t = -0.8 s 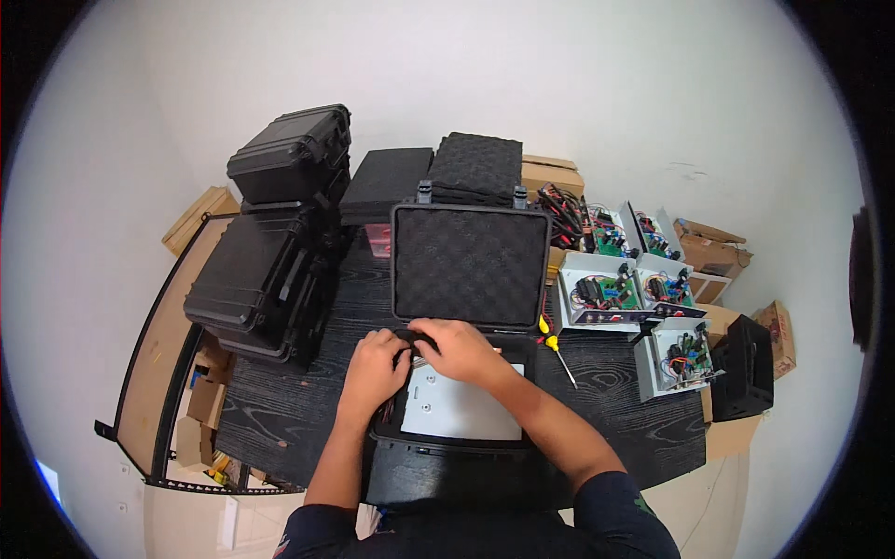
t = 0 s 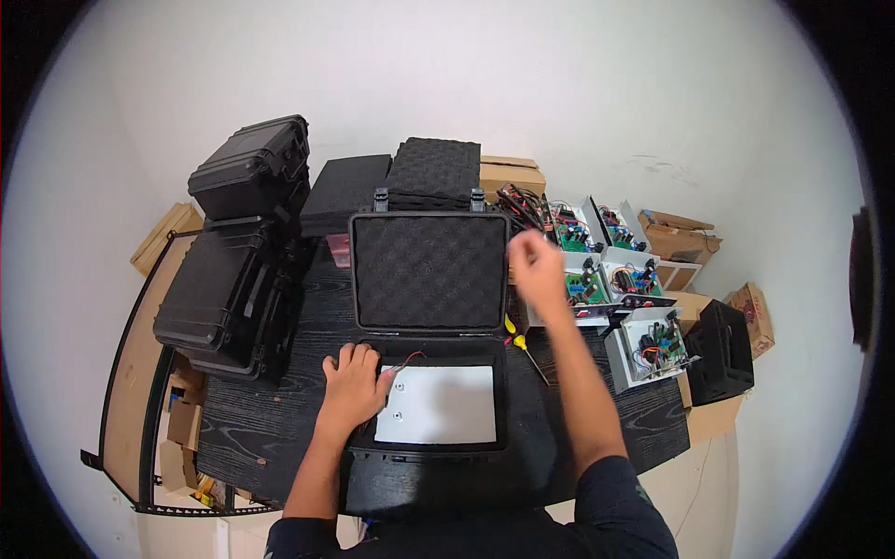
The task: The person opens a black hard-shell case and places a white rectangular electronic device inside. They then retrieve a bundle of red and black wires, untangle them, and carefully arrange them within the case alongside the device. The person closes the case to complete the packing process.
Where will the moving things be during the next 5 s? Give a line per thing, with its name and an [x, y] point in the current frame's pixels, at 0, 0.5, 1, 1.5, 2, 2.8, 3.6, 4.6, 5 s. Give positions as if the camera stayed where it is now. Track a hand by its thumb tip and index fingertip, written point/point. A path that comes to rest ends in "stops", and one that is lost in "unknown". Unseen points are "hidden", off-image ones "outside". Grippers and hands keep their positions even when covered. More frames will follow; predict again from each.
red and black wire bundle: hidden [537, 214] [476, 293] [452, 388] [416, 353] [420, 357] hidden hidden hidden
black cable bundle with red and blue leads: hidden hidden hidden hidden hidden hidden [529, 216] [572, 184] [460, 313]
left hand: [387, 374]/[374, 357] [383, 368]/[373, 356] [386, 359]/[393, 323] [432, 377]/[448, 374] [401, 364]/[402, 345] [389, 357]/[395, 349] [395, 369]/[398, 357] [404, 364]/[404, 346] [405, 342]/[401, 293]
right hand: [506, 253]/[508, 254] [543, 214]/[547, 208] [546, 295]/[536, 284] [452, 406]/[438, 366] [430, 358]/[419, 340] [447, 364]/[447, 360] [535, 227]/[541, 225] [590, 211]/[580, 218] [532, 320]/[519, 327]

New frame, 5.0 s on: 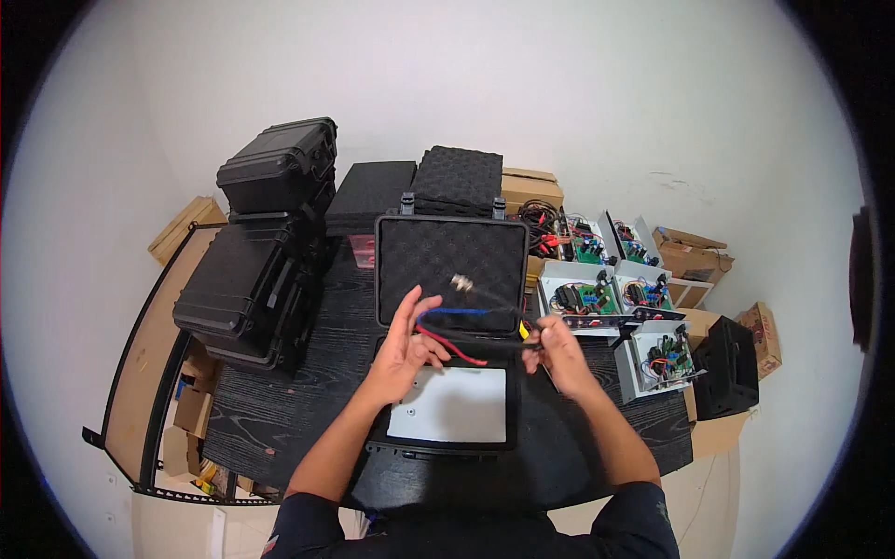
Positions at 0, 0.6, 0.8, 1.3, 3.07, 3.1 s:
black hard-shell case with foam-lined lid: [452, 277] [452, 277] [452, 277] [452, 277] [450, 305] [444, 321]
black cable bundle with red and blue leads: [478, 316] [464, 385] [445, 349] [447, 353] [440, 355] [440, 355]
left hand: [426, 339]/[423, 293] [455, 389]/[465, 371] [430, 355]/[433, 339] [421, 356]/[421, 346] [388, 381]/[370, 343] [383, 388]/[366, 352]
right hand: [546, 326]/[534, 333] [469, 412]/[454, 390] [459, 359]/[460, 342] [470, 359]/[472, 348] [539, 323]/[553, 280] [535, 337]/[545, 295]

